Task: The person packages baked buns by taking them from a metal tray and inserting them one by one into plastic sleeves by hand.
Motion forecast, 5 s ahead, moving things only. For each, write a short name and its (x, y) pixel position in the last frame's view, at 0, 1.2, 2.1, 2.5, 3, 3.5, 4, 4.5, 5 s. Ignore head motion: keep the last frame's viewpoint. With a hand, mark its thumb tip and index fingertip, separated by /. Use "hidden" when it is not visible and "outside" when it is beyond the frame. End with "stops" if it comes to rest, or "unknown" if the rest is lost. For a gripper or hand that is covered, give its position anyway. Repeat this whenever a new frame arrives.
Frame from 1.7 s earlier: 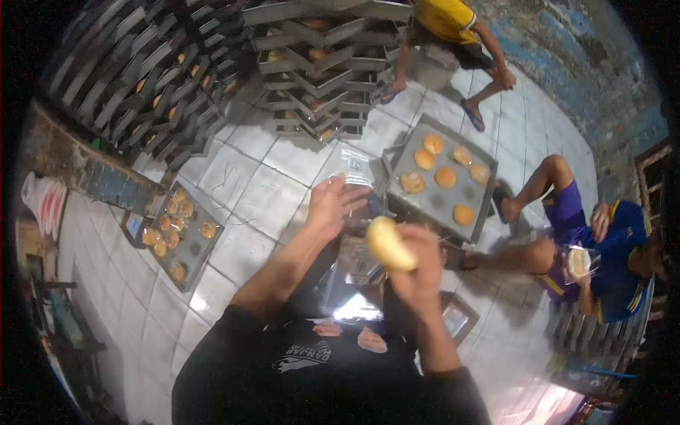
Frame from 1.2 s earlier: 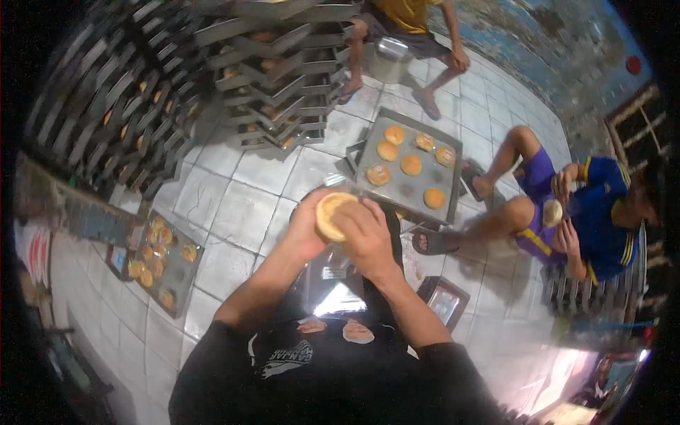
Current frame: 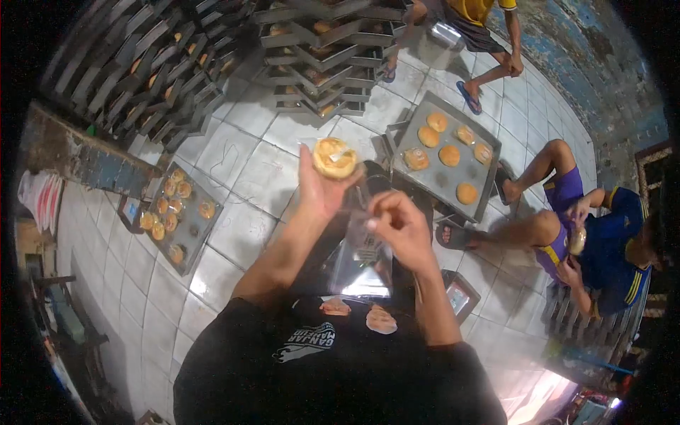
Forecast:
round golden bun: (335, 158) (366, 197) (437, 176) stops
round golden bun: (428, 136) (428, 136) (428, 136) (428, 136) (425, 139) (440, 137) (392, 215) (368, 174) (364, 157)
clear printed plastic sleeve: (340, 170) (366, 197) (437, 176) stops
clear printed plastic sleeve: hidden (364, 253) (387, 245) (348, 156) (346, 180) (353, 169) (381, 172) (365, 163) (364, 162)
left hand: (303, 146)/(337, 141) (337, 192)/(339, 200) (375, 247)/(378, 227) (363, 162)/(367, 177) (365, 167)/(362, 179) (365, 160)/(367, 168) (379, 154)/(382, 157) (362, 185)/(381, 183) (348, 148)/(373, 148)
right hand: (372, 215)/(377, 221) (392, 205)/(389, 217) (418, 260)/(424, 248) (437, 218)/(441, 219) (431, 134)/(436, 140) (448, 138)/(445, 133) (400, 228)/(406, 213) (372, 212)/(375, 182) (372, 212)/(372, 202)

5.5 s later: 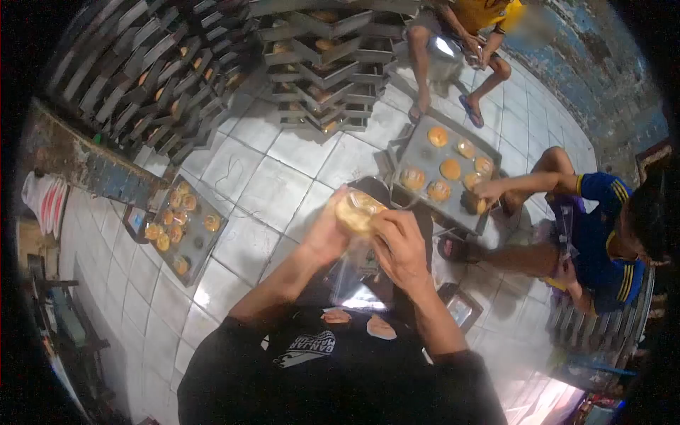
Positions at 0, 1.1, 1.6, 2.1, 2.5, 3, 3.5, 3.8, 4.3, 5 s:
round golden bun: (358, 212) (417, 180) (430, 154) stops
round golden bun: (450, 169) (450, 169) (450, 169) (450, 169) (450, 169) (446, 158) (396, 227) (390, 217) (360, 188) (358, 209)
clear printed plastic sleeve: (358, 212) (415, 180) (430, 154) stops
clear printed plastic sleeve: hidden (372, 263) (379, 260) (367, 191) (374, 180) (374, 179) (361, 179) (383, 192) (360, 186) (360, 212)
left hand: (339, 183)/(358, 186) (370, 185)/(371, 173) (361, 265)/(376, 244) (351, 189)/(356, 201) (368, 187)/(367, 193) (366, 183)/(369, 187) (356, 170)/(358, 175) (373, 187)/(392, 194) (361, 187)/(367, 176) (331, 188)/(363, 189)
right hand: (374, 236)/(382, 218) (431, 204)/(426, 207) (399, 262)/(411, 236) (450, 251)/(450, 250) (458, 176)/(455, 182) (448, 160)/(447, 160) (400, 247)/(409, 225) (396, 237)/(394, 222) (369, 229)/(365, 199) (379, 229)/(391, 215)

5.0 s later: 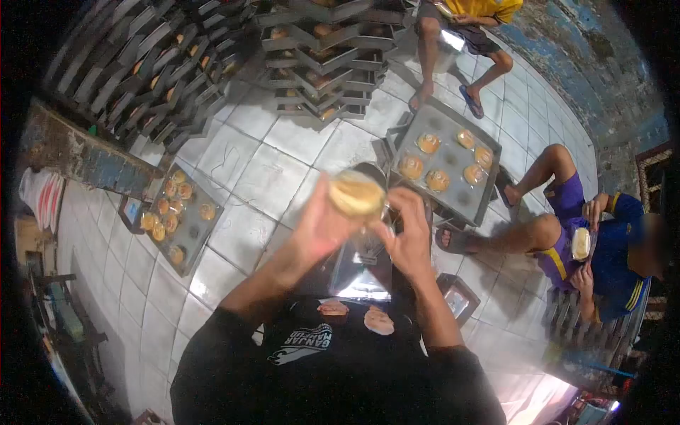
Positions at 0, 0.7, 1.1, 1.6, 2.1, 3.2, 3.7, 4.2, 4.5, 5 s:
round golden bun: (356, 195) (369, 190) (382, 191) (452, 148) (452, 148) hidden hidden hidden hidden hidden
round golden bun: hidden hidden hidden hidden hidden (413, 213) (382, 218) (351, 184) (364, 164) (343, 157)
clear printed plastic sleeve: (358, 199) (369, 186) (382, 191) (452, 148) (452, 148) hidden hidden hidden hidden hidden
clear printed plastic sleeve: hidden (366, 257) (366, 257) (366, 257) (379, 224) (356, 186) (364, 174) (354, 158) (364, 163) (342, 160)
left hand: (328, 173)/(361, 175) (331, 157)/(339, 164) (349, 186)/(352, 193) (356, 240)/(366, 225) (366, 216)/(367, 227) (359, 177)/(360, 185) (362, 157)/(367, 160) (350, 177)/(373, 175) (360, 166)/(379, 165) (308, 148)/(344, 141)
right hand: (377, 216)/(390, 202) (411, 167)/(410, 187) (404, 210)/(396, 215) (404, 235)/(416, 215) (432, 262)/(435, 257) (423, 200)/(431, 198) (407, 236)/(413, 216) (360, 227)/(358, 202) (375, 206)/(372, 179) (352, 326)/(356, 316)

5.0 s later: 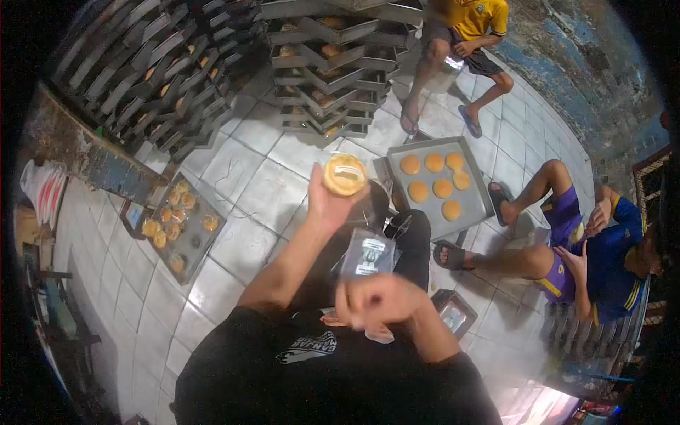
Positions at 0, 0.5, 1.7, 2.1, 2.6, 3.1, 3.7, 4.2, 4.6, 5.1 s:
round golden bun: (345, 174) (348, 183) (375, 213) (370, 199) (428, 216) stops
round golden bun: (419, 191) (419, 191) (419, 191) (419, 191) (419, 191) (419, 191) (419, 191) (410, 190) (446, 188) (394, 219)
clear printed plastic sleeve: (345, 176) (349, 190) (375, 208) (370, 198) (429, 216) stops
clear printed plastic sleeve: hidden hidden (366, 268) (366, 268) (366, 268) (377, 256) (370, 197) (354, 197) (373, 182) (387, 185)
left hand: (316, 164)/(350, 158) (321, 172)/(350, 166) (359, 184)/(369, 184) (335, 195)/(337, 199) (369, 220)/(371, 193) (363, 264)/(372, 248) (378, 192)/(377, 199) (371, 185)/(372, 190) (365, 177)/(373, 187) (383, 191)/(397, 197)
right hand: (356, 326)/(360, 318) (359, 232)/(369, 237) (397, 198)/(397, 198) (403, 208)/(400, 218) (433, 222)/(448, 212) (412, 276)/(415, 263) (429, 211)/(428, 211) (406, 189)/(414, 190) (450, 192)/(449, 185) (394, 236)/(396, 221)

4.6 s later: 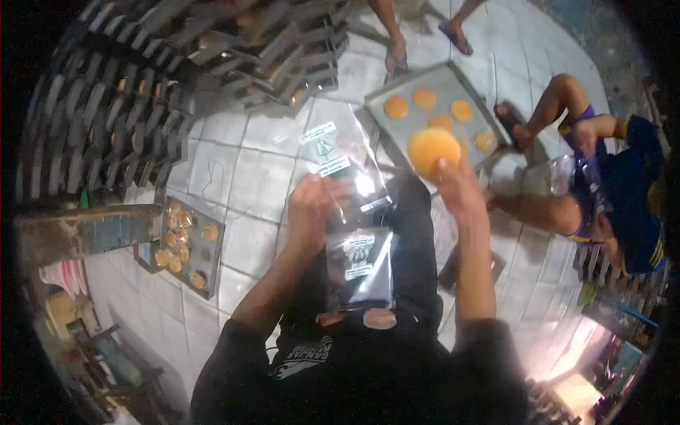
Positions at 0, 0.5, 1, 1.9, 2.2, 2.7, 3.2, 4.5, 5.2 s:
round golden bun: (435, 152) (369, 218) (317, 193) (322, 164) (345, 204) (357, 194) (373, 198) (420, 136) (420, 136)
clear printed plastic sleeve: (338, 165) (357, 166) (326, 175) (324, 174) (348, 201) (357, 181) (374, 197) (420, 136) (420, 136)
clear printed plastic sleeve: hidden hidden hidden hidden hidden (349, 285) (349, 285) (333, 187) (326, 178)
left hand: (316, 176)/(332, 181) (330, 207)/(356, 204) (292, 193)/(307, 171) (270, 176)/(302, 162) (287, 213)/(313, 198) (286, 183)/(297, 192) (314, 206)/(322, 206) (325, 190)/(330, 196) (311, 180)/(318, 180)
right hand: (441, 161)/(438, 145) (360, 263)/(351, 255) (331, 242)/(313, 218) (315, 289)/(330, 286) (330, 275)/(329, 267) (361, 181)/(373, 190) (370, 229)/(368, 216) (429, 155)/(429, 155) (384, 116)/(394, 109)

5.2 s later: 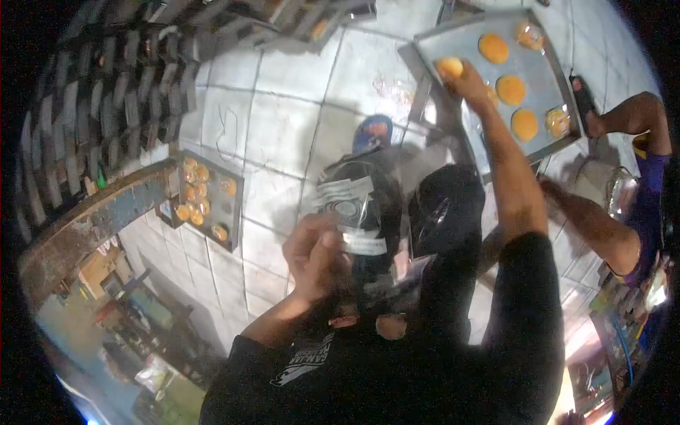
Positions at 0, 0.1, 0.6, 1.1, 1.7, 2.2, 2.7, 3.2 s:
round golden bun: (450, 69) (465, 73) (372, 348) (310, 339) (328, 276) (320, 346) (309, 348) (442, 223)
clear printed plastic sleeve: (351, 212) (350, 211) (344, 265) (317, 295) (332, 293) (330, 312) (325, 310) (444, 195)
left hand: (325, 233)/(337, 221) (327, 235)/(338, 226) (321, 255)/(348, 236) (309, 306)/(338, 283) (279, 230)/(341, 214) (278, 294)/(313, 265) (260, 307)/(273, 298) (329, 276)/(312, 231)
right hand: (442, 69)/(456, 59) (462, 72)/(468, 62) (393, 331)/(402, 326) (347, 325)/(321, 327) (337, 352)/(337, 352) (358, 327)/(366, 313) (395, 302)/(398, 305) (461, 245)/(464, 230)

